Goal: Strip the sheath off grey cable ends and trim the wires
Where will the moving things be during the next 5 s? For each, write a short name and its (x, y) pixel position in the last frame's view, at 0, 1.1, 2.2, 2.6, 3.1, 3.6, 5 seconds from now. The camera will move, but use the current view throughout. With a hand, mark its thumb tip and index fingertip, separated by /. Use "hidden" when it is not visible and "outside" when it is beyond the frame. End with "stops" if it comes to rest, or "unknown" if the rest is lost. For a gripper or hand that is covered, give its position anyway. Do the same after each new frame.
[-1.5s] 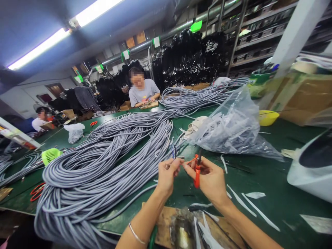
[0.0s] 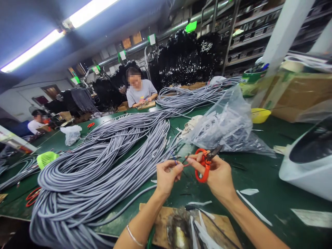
red-handled scissors: (204, 163) (197, 164) (188, 177) (194, 164) (205, 167) (209, 167) (199, 171)
grey cable with exposed coloured wires: (176, 165) (176, 164) (167, 164) (166, 158) (125, 248) hidden hidden
left hand: (184, 163)/(183, 167) (182, 164)/(178, 162) (169, 164)/(169, 167) (170, 158)/(169, 159) outside outside (205, 192)/(211, 183)
right hand: (188, 159)/(197, 163) (182, 159)/(191, 163) (184, 170)/(187, 176) (190, 159)/(196, 167) (204, 162)/(204, 162) (226, 162)/(219, 160) (204, 172)/(202, 169)

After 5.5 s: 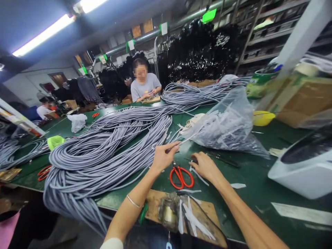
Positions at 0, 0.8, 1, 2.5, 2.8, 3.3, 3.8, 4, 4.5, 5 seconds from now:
grey cable with white-wrapped end: (177, 145) (183, 143) (186, 150) (181, 149) (181, 150) (183, 151) (182, 153) (183, 153) (178, 149) (183, 153)
thin dark pick tool: hidden hidden hidden (199, 160) (198, 162) (198, 162) (193, 166) (195, 166) (196, 163) (198, 163)
left hand: (178, 147)/(181, 144) (180, 146)/(184, 143) (183, 151)/(188, 149) (178, 152)/(183, 147) (178, 152)/(182, 148) (181, 154)/(184, 149) (179, 155)/(183, 151) (179, 154)/(183, 152) (177, 151)/(178, 151) (179, 154)/(183, 154)
right hand: (191, 161)/(190, 162) (197, 176)/(194, 176) (204, 183)/(201, 188) (188, 151)/(183, 154) (187, 152)/(182, 156) (186, 153)/(181, 160) (185, 155)/(182, 161) (183, 158)/(180, 163) (187, 153)/(184, 157) (185, 154)/(185, 164)

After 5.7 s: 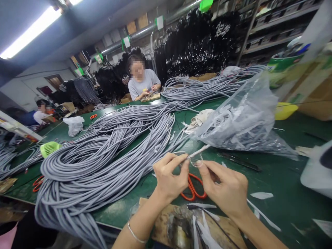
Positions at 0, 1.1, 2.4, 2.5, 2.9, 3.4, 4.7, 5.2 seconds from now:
grey cable with white-wrapped end: (190, 156) (187, 154) (194, 159) (194, 159) (192, 161) (191, 162) (183, 155) (193, 157)
thin dark pick tool: (213, 176) (210, 171) (213, 172) (214, 172) (209, 182) (206, 183) (230, 155) hidden
left hand: (186, 160)/(190, 155) (185, 156)/(188, 154) (189, 160)/(195, 159) (190, 160)/(196, 161) (188, 157)/(193, 161) (190, 157)/(194, 166) (188, 156)/(188, 164) (194, 159)/(196, 166)
right hand: (199, 161)/(196, 168) (197, 159)/(195, 170) (198, 159)/(198, 171) (198, 160)/(197, 171) (195, 167)/(191, 173) (194, 170)/(191, 176) (214, 148)/(214, 151) (202, 162)/(197, 164)

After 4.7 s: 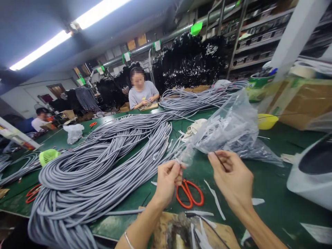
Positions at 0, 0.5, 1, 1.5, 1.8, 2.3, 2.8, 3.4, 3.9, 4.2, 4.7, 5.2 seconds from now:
grey cable with white-wrapped end: (179, 162) (189, 164) (190, 165) (194, 172) (193, 166) (190, 170) (184, 162) (164, 153) (180, 169) (179, 168) (179, 169) (194, 169)
thin dark pick tool: (221, 162) hidden hidden hidden (214, 174) (203, 174) (212, 167) (196, 184) (199, 172) (198, 171) (193, 170) (240, 159)
left hand: (184, 162)/(185, 170) (190, 165)/(192, 173) (189, 167)/(195, 172) (190, 174)/(197, 173) (189, 170)/(192, 168) (191, 170)/(192, 171) (184, 163)/(183, 167) (170, 151)/(164, 159) (179, 159)/(181, 169) (178, 158)/(178, 168) (178, 159)/(179, 171) (196, 176)/(193, 171)
right hand: (207, 155)/(208, 159) (197, 168)/(193, 170) (196, 169)/(194, 172) (204, 164)/(195, 170) (202, 162)/(196, 168) (190, 164)/(189, 177) (197, 163)/(194, 163) (177, 183)/(177, 180) (186, 167)/(186, 170) (184, 168)/(184, 168) (182, 167)/(185, 174) (219, 154)/(218, 169)

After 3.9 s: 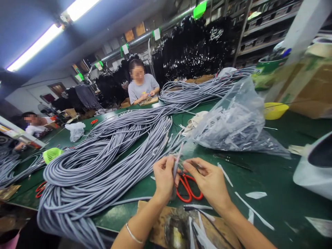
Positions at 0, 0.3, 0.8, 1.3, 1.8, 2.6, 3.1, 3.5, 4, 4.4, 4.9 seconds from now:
grey cable with white-wrapped end: (176, 165) (175, 163) (175, 164) (190, 164) (188, 165) (178, 159) (183, 162) (186, 164) (192, 163) (188, 165) (188, 164)
thin dark pick tool: (195, 167) (194, 166) (189, 165) (239, 152) (215, 163) hidden hidden (208, 173) (206, 168) (205, 164) (208, 169)
left hand: (175, 154)/(178, 164) (174, 154)/(175, 163) (174, 155)/(175, 167) (192, 171)/(190, 166) (180, 170)/(184, 177) (173, 160)/(180, 158) (175, 164)/(184, 162) (182, 165)/(187, 166) (183, 167)/(192, 169) (189, 169)/(176, 172) (191, 166)/(174, 176)
right hand: (181, 162)/(183, 165) (180, 163)/(181, 163) (178, 162)/(182, 169) (216, 148)/(215, 163) (189, 163)/(191, 158) (198, 158)/(198, 164) (192, 164)/(191, 165) (194, 162)/(191, 170) (214, 165)/(213, 178) (190, 166)/(188, 148) (186, 163)/(188, 160)

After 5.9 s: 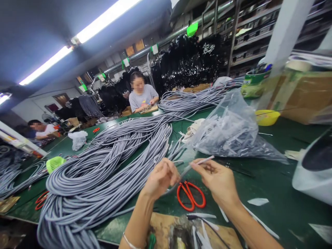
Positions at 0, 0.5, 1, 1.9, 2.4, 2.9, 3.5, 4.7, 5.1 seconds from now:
grey cable with white-wrapped end: (186, 170) (182, 168) (180, 173) (182, 172) (181, 168) (181, 170) (181, 169) (185, 170) (183, 167)
thin dark pick tool: (202, 174) (200, 174) (200, 177) (203, 175) (224, 169) hidden hidden hidden hidden
left hand: (162, 164)/(169, 170) (193, 176)/(190, 160) (181, 165)/(185, 170) (159, 153)/(159, 155) (183, 171)/(183, 171) (174, 169)/(181, 172) (174, 171)/(180, 172) (180, 172)/(189, 169) (177, 168)/(186, 164)
right hand: (191, 160)/(193, 162) (182, 169)/(180, 170) (182, 170)/(182, 176) (185, 167)/(187, 173) (206, 158)/(208, 163) (193, 171)/(191, 172) (192, 172)/(189, 172) (190, 181)/(185, 184) (188, 183)/(183, 188)

